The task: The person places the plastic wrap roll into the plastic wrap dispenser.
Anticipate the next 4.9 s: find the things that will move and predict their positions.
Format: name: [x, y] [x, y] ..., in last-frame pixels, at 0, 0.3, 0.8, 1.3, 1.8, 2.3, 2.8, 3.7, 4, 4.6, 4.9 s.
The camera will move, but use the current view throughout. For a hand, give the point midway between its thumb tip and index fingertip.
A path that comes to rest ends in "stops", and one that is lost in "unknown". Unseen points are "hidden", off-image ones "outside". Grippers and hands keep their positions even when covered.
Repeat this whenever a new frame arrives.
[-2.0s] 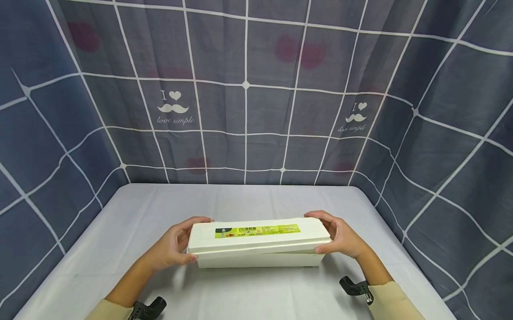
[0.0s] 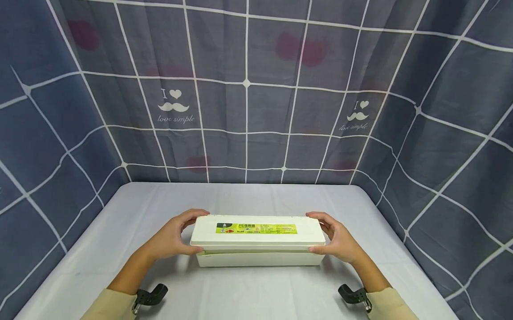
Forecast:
right hand: [308, 234] [309, 236] [310, 237] [310, 237] [311, 239] [310, 239] [311, 240] stops

